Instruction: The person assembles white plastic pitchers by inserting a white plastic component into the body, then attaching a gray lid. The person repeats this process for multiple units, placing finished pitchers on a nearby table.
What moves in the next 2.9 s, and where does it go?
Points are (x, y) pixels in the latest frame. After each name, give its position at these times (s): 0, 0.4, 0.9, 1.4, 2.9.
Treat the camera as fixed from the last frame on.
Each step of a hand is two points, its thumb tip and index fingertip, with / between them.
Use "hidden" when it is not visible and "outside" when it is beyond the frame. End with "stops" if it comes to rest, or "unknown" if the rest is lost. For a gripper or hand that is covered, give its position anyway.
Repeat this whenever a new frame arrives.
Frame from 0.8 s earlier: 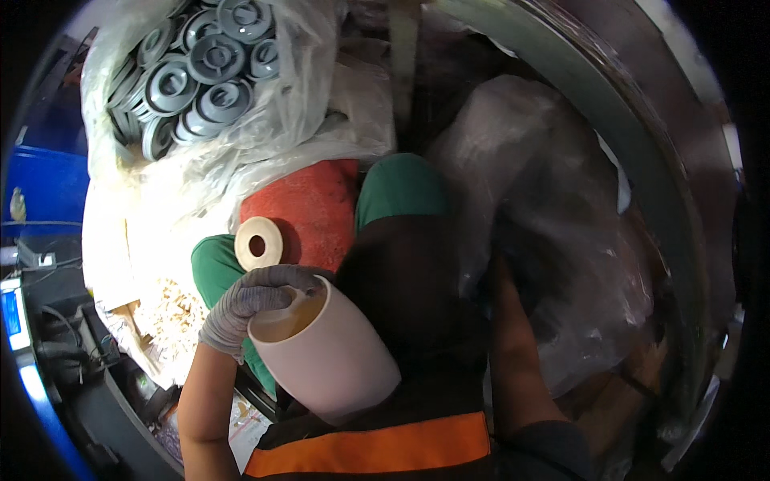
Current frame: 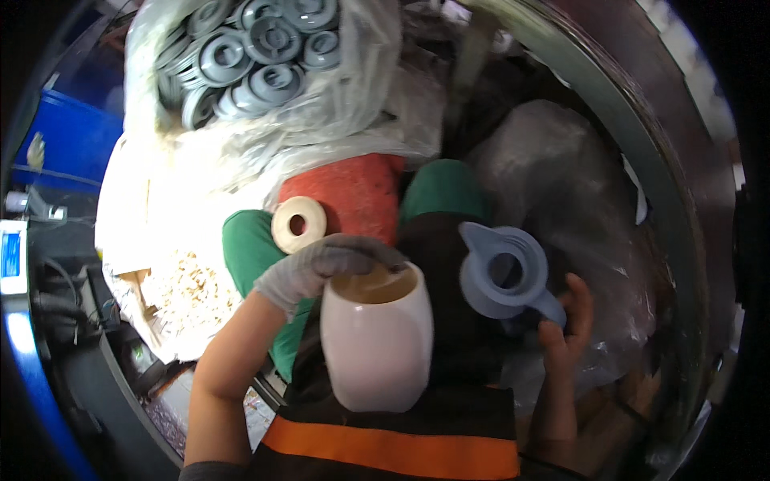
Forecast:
white plastic pitcher body: (377, 338) (357, 346) (371, 336) (356, 341) (312, 228)
gray pitcher top with spout and handle: (505, 272) (358, 253) (392, 224) (373, 246) (307, 183)
beige roll with center hole: (298, 225) (298, 225) (298, 225) (298, 225) (173, 166)
left hand: (367, 269)/(395, 262) (284, 227)/(359, 233) (345, 270)/(373, 236) (321, 275)/(374, 235) (176, 164)/(156, 120)
right hand: (548, 315)/(561, 281) (418, 237)/(408, 226) (448, 214)/(438, 211) (420, 233)/(419, 223) (345, 221)/(358, 164)

